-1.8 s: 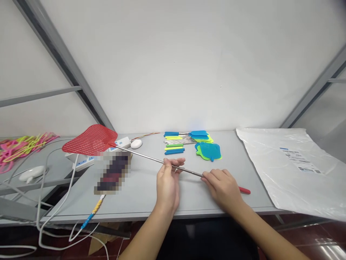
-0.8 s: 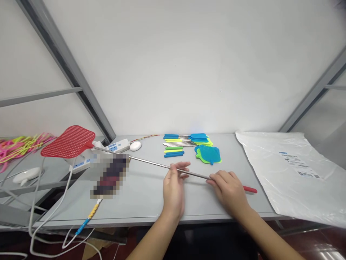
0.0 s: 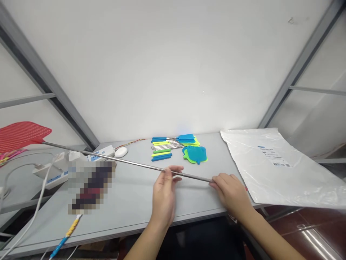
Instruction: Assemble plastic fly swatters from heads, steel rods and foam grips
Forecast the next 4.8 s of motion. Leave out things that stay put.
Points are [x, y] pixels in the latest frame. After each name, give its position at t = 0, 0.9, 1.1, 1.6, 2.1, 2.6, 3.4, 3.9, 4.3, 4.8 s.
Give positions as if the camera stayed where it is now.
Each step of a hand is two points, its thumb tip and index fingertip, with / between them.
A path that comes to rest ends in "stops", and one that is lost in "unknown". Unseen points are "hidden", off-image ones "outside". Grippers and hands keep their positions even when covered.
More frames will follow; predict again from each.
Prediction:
red telescopic fly swatter: [130, 162] [144, 171] [144, 174] [138, 170] [137, 168] [114, 168] [122, 181] [126, 174] [152, 171] [171, 172]
left hand: [170, 171]/[179, 169] [134, 166]/[145, 163] [107, 170]/[116, 166] [93, 170]/[108, 166] [103, 165]/[117, 164] [135, 165]/[143, 165] [174, 175]/[183, 173] [158, 169]/[170, 167] [118, 167]/[133, 165] [144, 166]/[156, 162]
right hand: [213, 182]/[214, 185] [224, 181]/[223, 181] [223, 177]/[223, 176] [209, 167]/[206, 164] [212, 168]/[210, 166] [207, 171]/[204, 168] [207, 174]/[202, 171] [205, 174]/[202, 170] [211, 169]/[208, 168] [209, 171]/[206, 169]

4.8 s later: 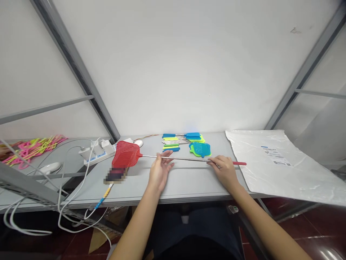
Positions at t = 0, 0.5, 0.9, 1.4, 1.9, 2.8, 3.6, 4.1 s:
red telescopic fly swatter: [178, 159] [188, 161] [191, 160] [189, 160] [192, 164] [177, 162] [181, 162] [181, 162]
left hand: [158, 152]/[167, 151] [160, 156]/[168, 154] [148, 158]/[158, 155] [149, 154]/[150, 153] [168, 160]/[169, 158] [153, 156]/[157, 156] [174, 157]/[175, 157] [188, 167]/[190, 165]
right hand: [210, 161]/[208, 160] [210, 161]/[208, 161] [210, 161]/[209, 161] [208, 162]/[207, 162] [204, 165]/[203, 164] [206, 165]/[206, 164] [197, 171]/[195, 167] [197, 171]/[195, 168]

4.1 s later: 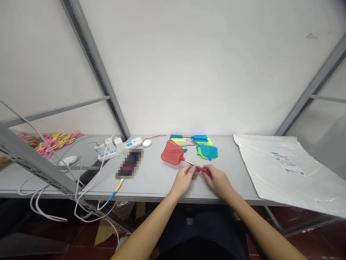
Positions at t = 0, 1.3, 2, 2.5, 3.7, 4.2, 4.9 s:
red telescopic fly swatter: [189, 162] [190, 137] stops
left hand: [196, 168]/[198, 166] [185, 133]/[186, 136] [184, 135]/[186, 136] [183, 134]/[185, 134] [183, 172]/[177, 161] unknown
right hand: [205, 173]/[203, 170] [208, 135]/[202, 132] [201, 139]/[200, 136] [198, 140]/[199, 135] unknown

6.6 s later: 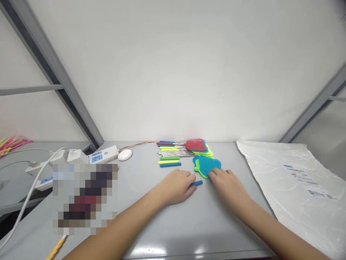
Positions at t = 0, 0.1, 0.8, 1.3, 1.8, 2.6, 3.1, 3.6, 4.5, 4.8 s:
blue foam grip: [194, 183] [191, 183] [180, 190] [180, 190] [182, 173] [181, 167] [181, 168] [180, 169] [176, 168] [169, 172]
steel rod: hidden hidden hidden [176, 157] [196, 153] [200, 157] [201, 157] [199, 157] [191, 161] [188, 166]
blue swatter head: [209, 166] [210, 166] [211, 179] stops
left hand: [198, 187]/[192, 186] [194, 185]/[189, 185] [183, 173]/[180, 175] [186, 178]/[182, 180] [186, 175]/[185, 177] [185, 166]/[180, 174] [186, 168]/[183, 173] [185, 168]/[183, 174] [181, 162]/[183, 167] [154, 145]/[169, 151]
right hand: [218, 179]/[213, 181] [213, 179]/[209, 181] [192, 153]/[191, 154] [192, 153]/[193, 155] [209, 139]/[207, 144] [216, 144]/[213, 149] [216, 145]/[214, 149] [214, 145]/[212, 150] [198, 154]/[201, 161] [197, 163]/[199, 169]

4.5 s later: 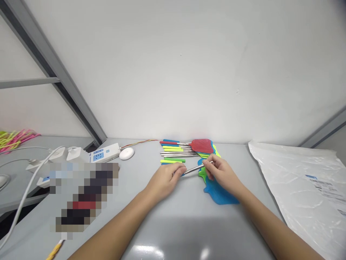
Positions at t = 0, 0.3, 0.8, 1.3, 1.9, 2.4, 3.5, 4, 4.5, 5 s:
blue foam grip: [180, 175] [171, 179] [171, 182] [172, 184] [177, 172] [187, 163] [182, 173] hidden hidden hidden
steel rod: [197, 168] [193, 174] [190, 178] [189, 180] [195, 171] [204, 163] [195, 168] [192, 168] [192, 170] [190, 181]
left hand: [185, 168]/[187, 173] [155, 147]/[172, 154] [146, 148]/[170, 155] [144, 150]/[169, 159] [156, 147]/[169, 156] [174, 161]/[169, 172] [186, 175]/[184, 177] [186, 175]/[181, 177] [186, 175]/[181, 179] [189, 182]/[180, 188]
right hand: [204, 160]/[208, 168] [203, 171]/[205, 178] [200, 177]/[203, 185] [195, 179]/[197, 189] [201, 170]/[202, 179] [209, 161]/[208, 170] [201, 167]/[200, 168] [201, 169]/[194, 167] [201, 169]/[196, 171] [217, 200]/[206, 168]

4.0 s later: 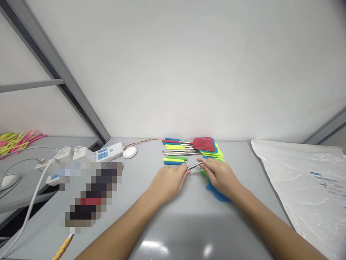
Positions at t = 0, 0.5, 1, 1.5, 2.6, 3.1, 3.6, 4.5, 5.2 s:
steel rod: [194, 166] [194, 168] [192, 178] [194, 183] stops
blue swatter head: [220, 193] [220, 193] [222, 181] [227, 187] [230, 184] stops
left hand: [188, 173]/[184, 175] [189, 173]/[183, 176] [191, 179]/[182, 185] [193, 184]/[184, 189] stops
right hand: [203, 166]/[196, 165] [203, 167]/[198, 169] [220, 197]/[208, 165] [222, 187]/[217, 172] [209, 163]/[222, 171] stops

